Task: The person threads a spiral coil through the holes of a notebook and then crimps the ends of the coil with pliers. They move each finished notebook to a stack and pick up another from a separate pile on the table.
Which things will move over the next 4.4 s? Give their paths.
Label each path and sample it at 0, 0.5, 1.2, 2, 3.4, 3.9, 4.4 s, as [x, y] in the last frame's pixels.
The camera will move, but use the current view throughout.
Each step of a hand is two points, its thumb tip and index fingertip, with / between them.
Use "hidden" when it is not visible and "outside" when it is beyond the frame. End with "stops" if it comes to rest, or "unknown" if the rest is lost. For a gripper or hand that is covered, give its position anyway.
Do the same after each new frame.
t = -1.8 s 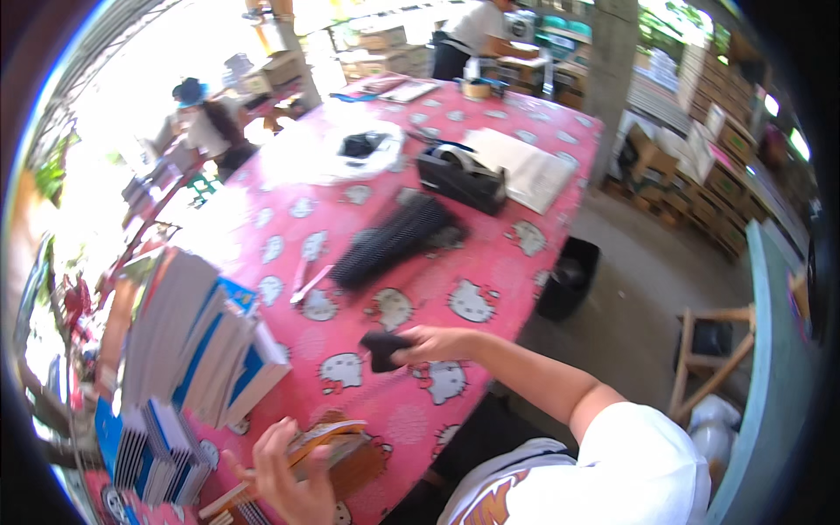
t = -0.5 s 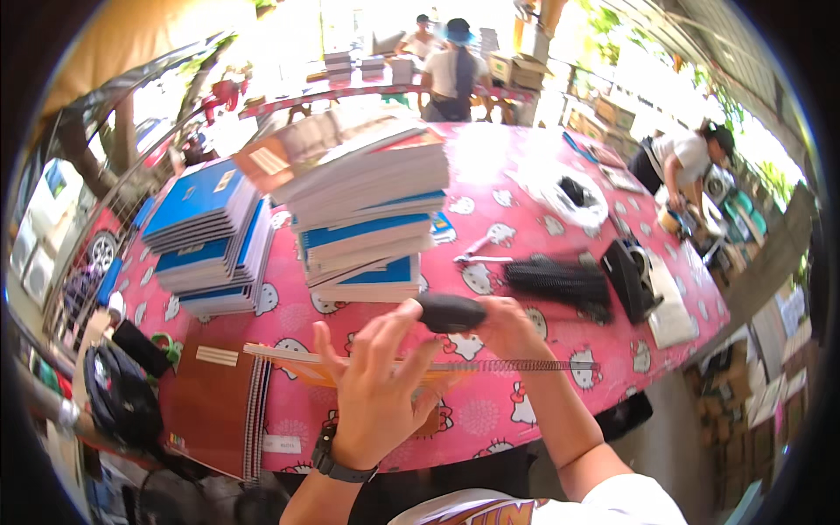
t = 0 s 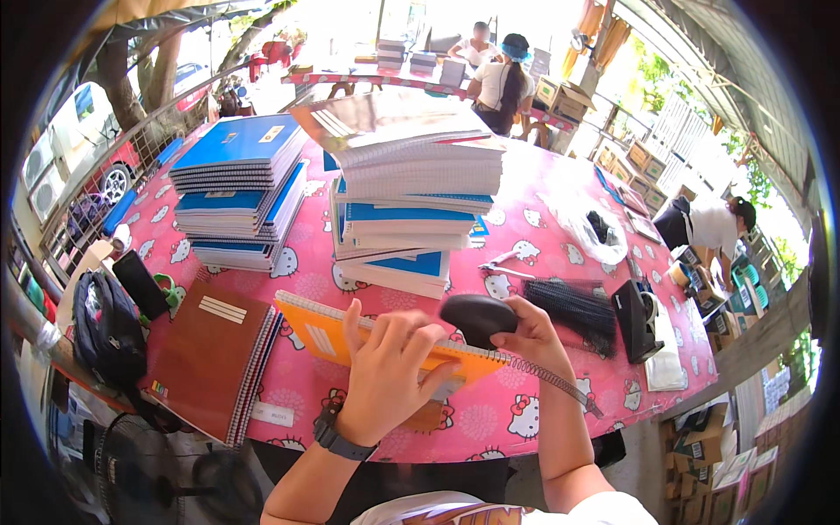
orange notebook: [381, 349] [393, 350] [400, 360] [397, 361] [421, 368] [490, 387] [458, 412]
black rubber pad: [478, 318] [521, 345] [472, 333] [439, 288] [433, 307] hidden hidden
black spiral coil: [538, 374] [544, 367] [510, 357] [447, 327] [443, 336] [478, 342] [475, 367]
left hand: [451, 357]/[436, 340] [464, 357]/[444, 339] [420, 344]/[397, 329] [359, 321]/[318, 278] [337, 310]/[333, 282] [443, 352]/[442, 327] [442, 369]/[445, 357]
right hand: [490, 339]/[484, 312] [538, 362]/[533, 342] [486, 327]/[472, 312] [444, 310]/[426, 293] [460, 322]/[439, 310] [470, 363]/[476, 326] [444, 389]/[471, 361]

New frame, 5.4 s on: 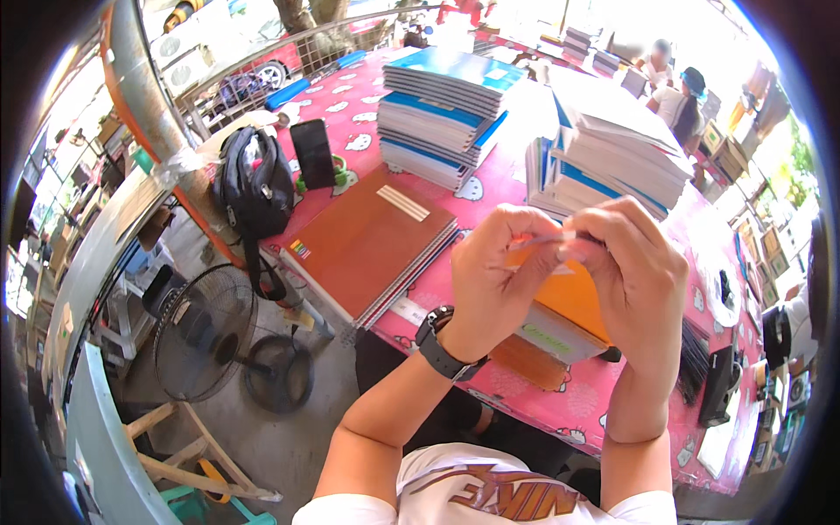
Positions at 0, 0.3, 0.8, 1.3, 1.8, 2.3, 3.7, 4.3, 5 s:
orange notebook: [567, 291] [431, 222] [363, 244] [363, 251] [364, 233] stops
purple notebook: [610, 112] [610, 112] [610, 112] [610, 112] [610, 112] [560, 175] [519, 240] [571, 274] [572, 288]
black spiral coil: [567, 238] [427, 160] [319, 209] [327, 211] [330, 204] [330, 204] hidden hidden hidden
left hand: [561, 250]/[546, 230] [358, 178]/[349, 176] [282, 247]/[279, 240] [285, 254]/[289, 247] [258, 250]/[257, 238] [470, 203]/[482, 188] [487, 181]/[482, 138] [561, 219]/[569, 180] [562, 224]/[570, 190]
right hand: [562, 249]/[577, 232] [484, 180]/[489, 137] [455, 245]/[459, 232] [443, 207]/[442, 219] [517, 170]/[528, 133] [573, 266]/[563, 247] [602, 349]/[611, 338] [615, 350]/[620, 338] [612, 358]/[623, 342]

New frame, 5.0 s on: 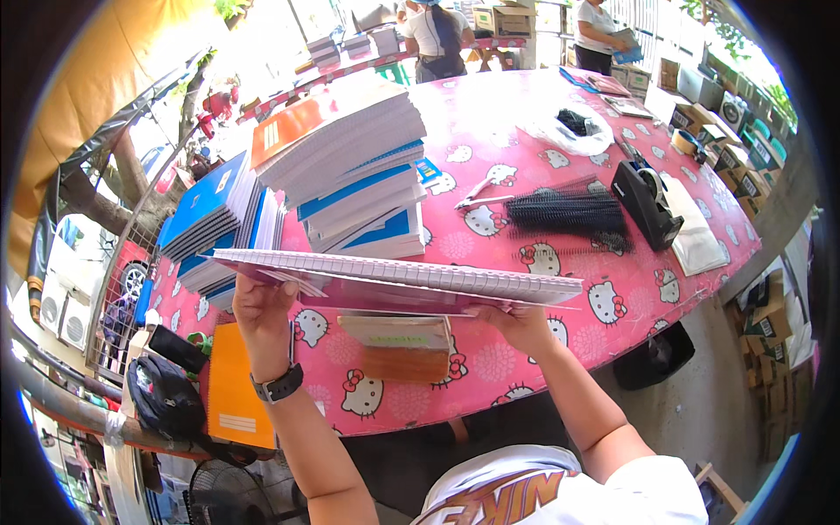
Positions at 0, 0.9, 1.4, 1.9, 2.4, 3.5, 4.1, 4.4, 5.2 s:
purple notebook: [400, 285] [378, 316] [380, 333] [403, 336] [416, 343] [412, 330] [399, 323] stops
black rubber pad: [467, 282] [467, 282] [467, 282] [467, 282] [467, 282] [467, 282] [467, 282] [496, 243] [477, 287]
black spiral coil: hidden hidden hidden hidden hidden [554, 277] [588, 289] [574, 289] [576, 278]
left hand: [292, 285]/[272, 257] [276, 299]/[258, 263] [265, 338]/[265, 313] [284, 339]/[284, 330] [303, 343]/[271, 343] [531, 291]/[501, 258] [539, 292]/[526, 289] [539, 289]/[524, 284] [537, 300]/[523, 292]
right hand: [475, 314]/[470, 293] [458, 339]/[447, 318] [457, 367]/[438, 326] [454, 344]/[449, 317] [523, 305]/[504, 274] [563, 280]/[538, 273] [511, 282]/[496, 256] [510, 273]/[499, 247] [485, 308]/[477, 278]

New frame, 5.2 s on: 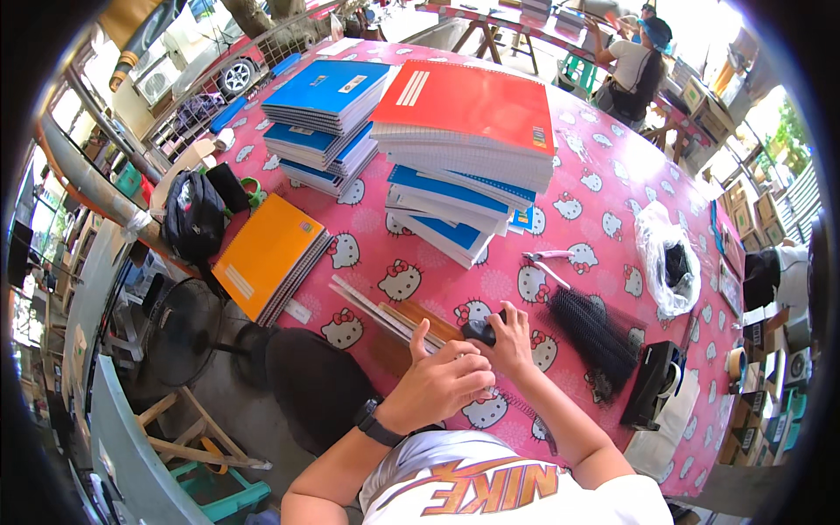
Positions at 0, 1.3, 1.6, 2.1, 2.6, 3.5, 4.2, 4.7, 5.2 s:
purple notebook: [394, 325] [413, 341] [388, 320] [397, 328] [395, 330] [405, 330] [429, 354] [425, 371] [410, 345]
black rubber pad: [480, 329] [488, 337] [473, 351] [457, 324] [435, 301] [406, 278] hidden hidden hidden
black spiral coil: [525, 409] [475, 374] [495, 377] [463, 366] [427, 337] [422, 332] [438, 324] [438, 332] [426, 323]
left hand: [490, 396]/[488, 384] [451, 363]/[434, 316] [397, 318]/[334, 261] [365, 293]/[350, 263] [371, 297]/[357, 266] [364, 294]/[358, 268] [431, 329]/[423, 319] [437, 341]/[424, 333] [371, 310]/[369, 302]
right hand: [474, 345]/[489, 319] [510, 364]/[480, 342] [483, 362]/[467, 332] [464, 341]/[453, 322] [438, 324]/[433, 297] [398, 290]/[392, 274] [429, 339]/[443, 317] [432, 346]/[449, 333] [435, 338]/[451, 291]

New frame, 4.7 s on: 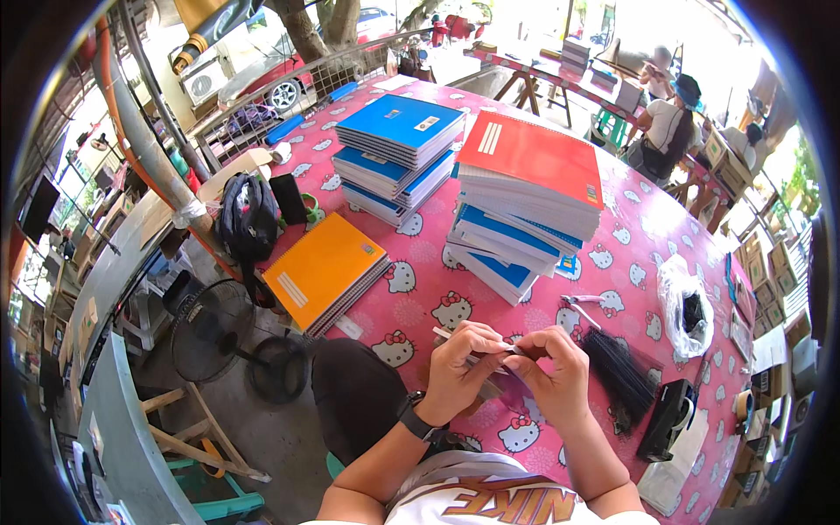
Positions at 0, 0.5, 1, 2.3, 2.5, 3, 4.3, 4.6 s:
purple notebook: [505, 374] [497, 353] [313, 254] [331, 266] stops
red notebook: [532, 155] [532, 155] [532, 155] [493, 311] [502, 319] [507, 348] [489, 361] [499, 360]
black spiral coil: [509, 346] [501, 338] [292, 237] hidden hidden hidden hidden hidden
wooden notebook stand: [479, 394] [479, 394] [455, 366] [512, 388] stops
left hand: [504, 356]/[495, 347] [454, 322]/[450, 316] [391, 242]/[378, 212] [429, 301]/[431, 282] [428, 325]/[428, 301] [431, 346]/[426, 325] [558, 401]/[550, 364] [558, 387]/[550, 365]
right hand: [506, 357]/[520, 347] [513, 348]/[531, 309] [486, 379]/[476, 359] [499, 390]/[494, 367] [535, 364]/[562, 317] [535, 368]/[540, 352] [596, 378]/[593, 360] [571, 393]/[572, 378]

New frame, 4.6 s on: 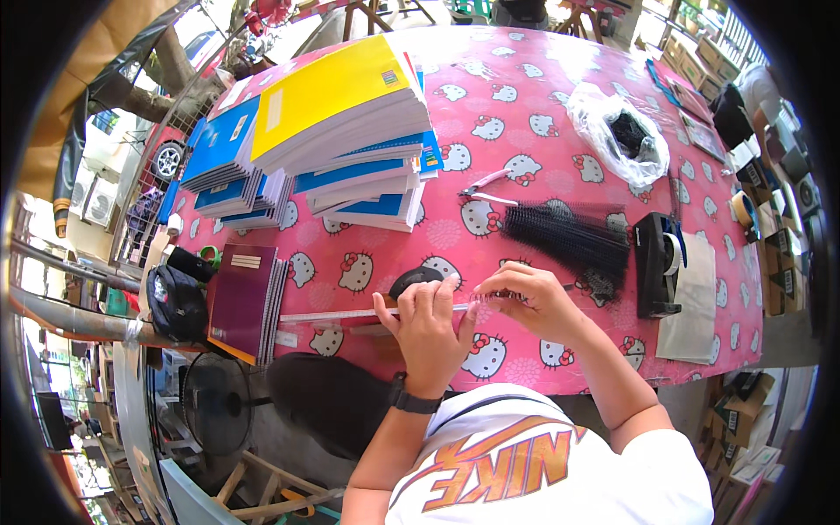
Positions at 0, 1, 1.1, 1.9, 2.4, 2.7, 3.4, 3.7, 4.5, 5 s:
red notebook: [378, 315] [374, 320] [366, 320] [373, 304] [374, 303] [369, 314] [380, 315] [386, 311] [395, 319] [401, 320]
black rubber pad: [415, 281] [415, 281] [417, 286] [489, 240] [476, 244] [492, 268] [463, 260] [449, 263] [425, 288] [430, 281]
black spiral coil: [505, 298] [510, 314] [503, 325] [517, 326] [513, 315] [513, 309] [469, 301] [473, 310] [428, 321] [449, 325]
left hand: [476, 303]/[453, 284] [477, 330]/[472, 323] [474, 324]/[470, 314] [481, 307]/[473, 301] [472, 306]/[468, 300] [468, 314]/[453, 303] [430, 318]/[406, 311] [423, 320]/[396, 309] [351, 319]/[308, 290] [349, 316]/[317, 287]
right hand: [490, 305]/[481, 290] [460, 281]/[433, 259] [444, 298]/[412, 278] [491, 247]/[488, 221] [477, 276]/[466, 246] [524, 250]/[480, 272] [466, 286]/[457, 264] [454, 293]/[441, 271] [419, 290]/[413, 279] [424, 302]/[422, 275]

